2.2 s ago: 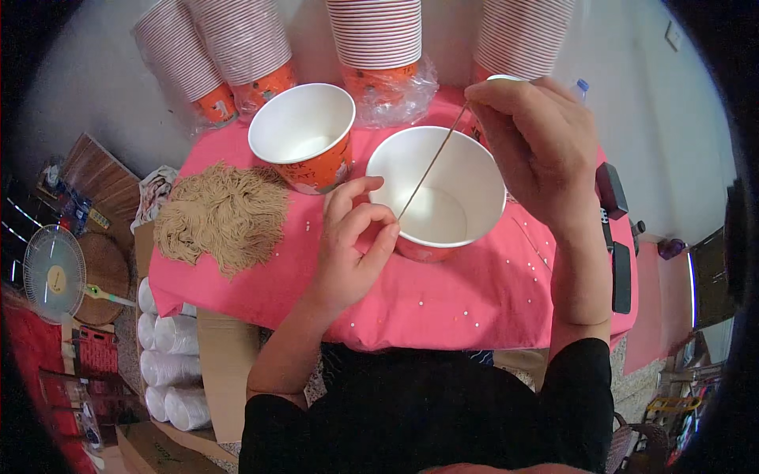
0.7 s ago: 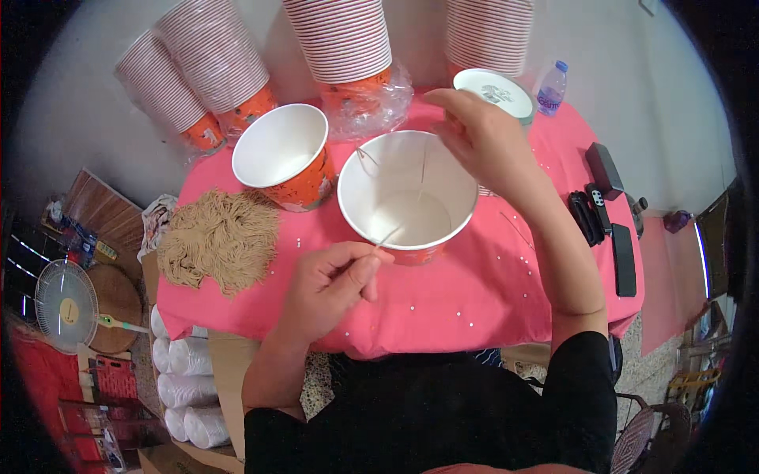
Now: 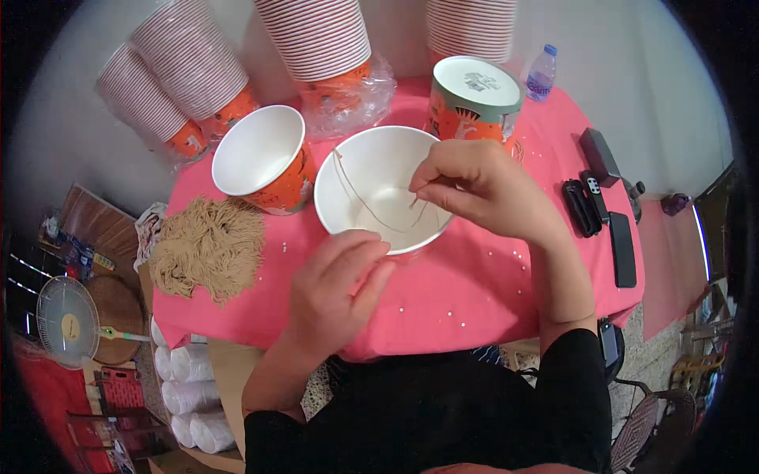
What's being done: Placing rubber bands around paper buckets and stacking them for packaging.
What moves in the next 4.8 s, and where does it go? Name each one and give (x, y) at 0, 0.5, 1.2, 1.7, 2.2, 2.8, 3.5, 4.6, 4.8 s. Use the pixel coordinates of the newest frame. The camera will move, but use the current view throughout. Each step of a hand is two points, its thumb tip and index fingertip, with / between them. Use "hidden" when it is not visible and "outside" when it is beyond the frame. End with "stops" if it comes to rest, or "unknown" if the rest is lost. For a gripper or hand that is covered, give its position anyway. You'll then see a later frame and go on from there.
orange paper bucket with white inside: (384, 194) (389, 194) (372, 194) (370, 184) (371, 181) (389, 182) (397, 184) stops
piece of brown twine: (370, 213) (380, 205) (364, 173) (361, 167) (366, 167) (387, 171) (395, 186) stops
left hand: (387, 262)/(380, 243) (379, 253)/(374, 238) (350, 215)/(348, 206) (377, 230)/(377, 220) (375, 240)/(374, 230) (377, 273)/(384, 264) (379, 279)/(386, 275) stops
right hand: (425, 193)/(425, 189) (435, 201)/(421, 193) (414, 153)/(406, 149) (400, 173)/(391, 163) (396, 188)/(386, 178) (421, 241)/(417, 234) (423, 263)/(428, 253) stops

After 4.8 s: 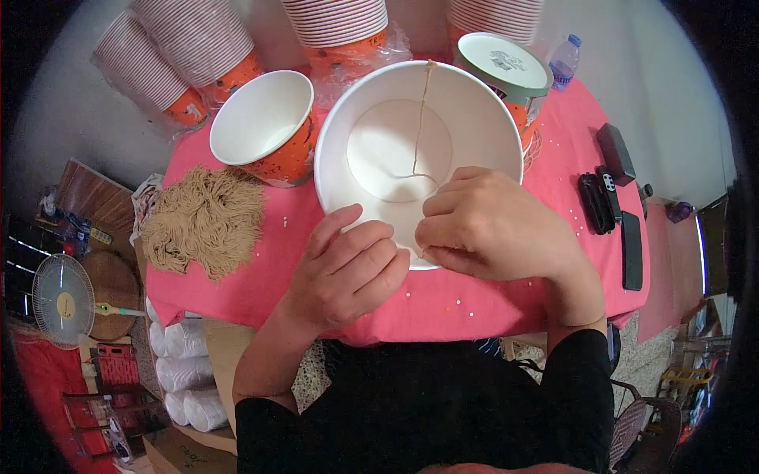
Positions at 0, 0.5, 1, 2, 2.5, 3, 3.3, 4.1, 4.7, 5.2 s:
orange paper bucket with white inside: (417, 164) (392, 158) (392, 158) (396, 156) (423, 156) (425, 155) (436, 153) (421, 169) (433, 144) (442, 160)
piece of brown twine: (414, 166) (391, 155) (381, 149) (393, 152) (411, 156) (417, 158) (440, 140) (395, 197) (372, 171) (381, 184)
left hand: (390, 266)/(400, 259) (377, 213)/(378, 200) (391, 195)/(389, 195) (380, 224)/(383, 205) (389, 257)/(398, 253) (388, 255)/(397, 250) (382, 214)/(387, 196) (372, 206)/(369, 207) (355, 138)/(362, 138) (366, 174)/(372, 160)
right hand: (438, 248)/(448, 239) (430, 204)/(430, 197) (421, 194)/(421, 191) (437, 195)/(436, 188) (444, 236)/(452, 225) (437, 240)/(444, 231) (432, 222)/(432, 218) (417, 193)/(418, 190) (404, 189)/(397, 180) (408, 187)/(408, 181)

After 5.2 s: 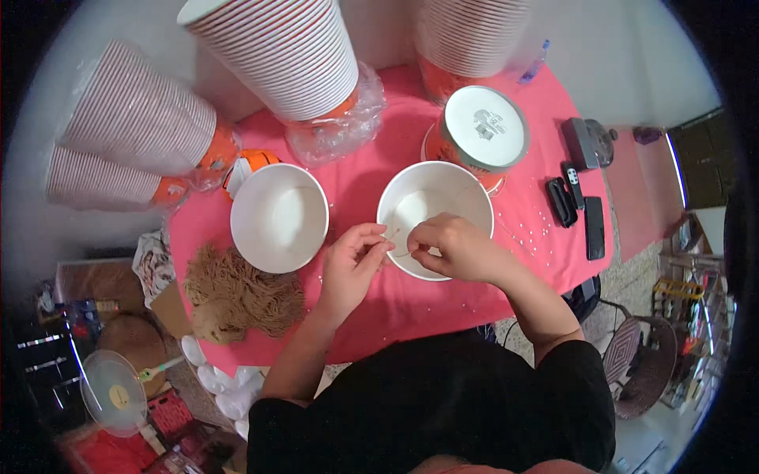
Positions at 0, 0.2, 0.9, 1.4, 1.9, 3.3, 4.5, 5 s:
piece of brown twine: (398, 252) (392, 245) (397, 251) (410, 264) stops
left hand: (383, 244)/(383, 228) (380, 247)/(379, 229) (384, 262)/(381, 251) (391, 256)/(387, 249) (408, 267)/(407, 268) (405, 266)/(406, 268) (407, 273)/(409, 272) (399, 267)/(398, 263)
right hand: (419, 253)/(419, 248) (408, 257)/(410, 253) (415, 278)/(419, 271) (435, 261)/(436, 256) (412, 259)/(408, 251) (425, 262)/(416, 257) (417, 268)/(413, 263) (409, 263)/(413, 270)

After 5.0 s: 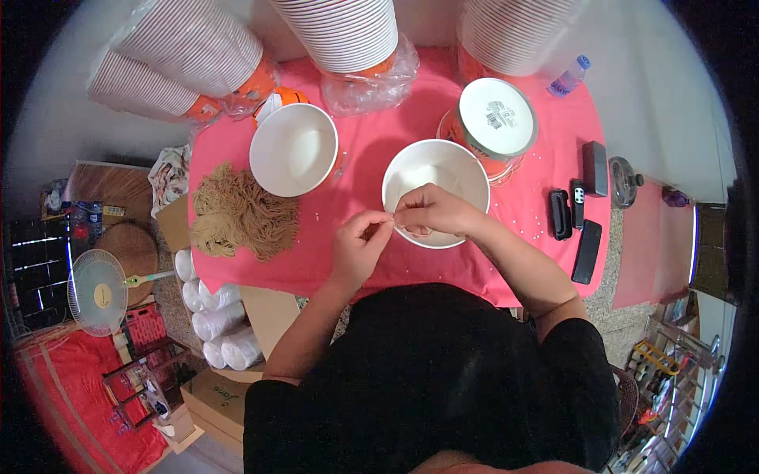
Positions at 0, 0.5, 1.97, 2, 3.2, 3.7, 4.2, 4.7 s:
orange paper bucket with white inside: (435, 192) (435, 192) (435, 192) (435, 192) (416, 189) (457, 220) (498, 110) (485, 123)
piece of brown twine: (395, 222) (392, 223) (408, 228) (407, 228) (427, 224) hidden hidden hidden
left hand: (387, 222)/(387, 218) (383, 220)/(385, 222) (398, 232)/(397, 223) (400, 234)/(398, 225) (389, 234)/(383, 221) (379, 195)/(383, 178) (392, 230)/(399, 221) (339, 219)/(339, 208)
right hand: (396, 220)/(398, 228) (395, 226)/(394, 225) (417, 226)/(417, 220) (416, 227)/(415, 222) (480, 226)/(479, 217) (494, 252)/(493, 213) (539, 77)/(534, 84) (522, 98)/(521, 105)

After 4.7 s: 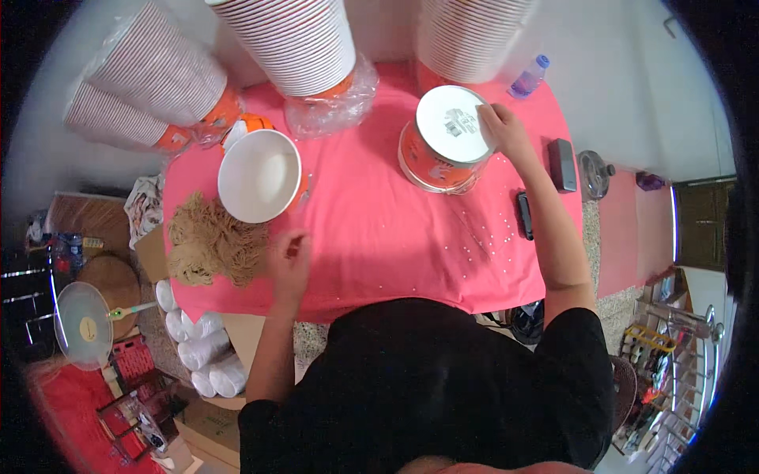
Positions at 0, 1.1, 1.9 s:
orange paper bucket with white inside: (262, 177) (362, 187) (361, 195)
left hand: (309, 240)/(309, 229) (272, 231)/(268, 226) (317, 241)/(312, 235)
right hand: (482, 105)/(482, 111) (409, 221)/(400, 211) (401, 210)/(396, 199)

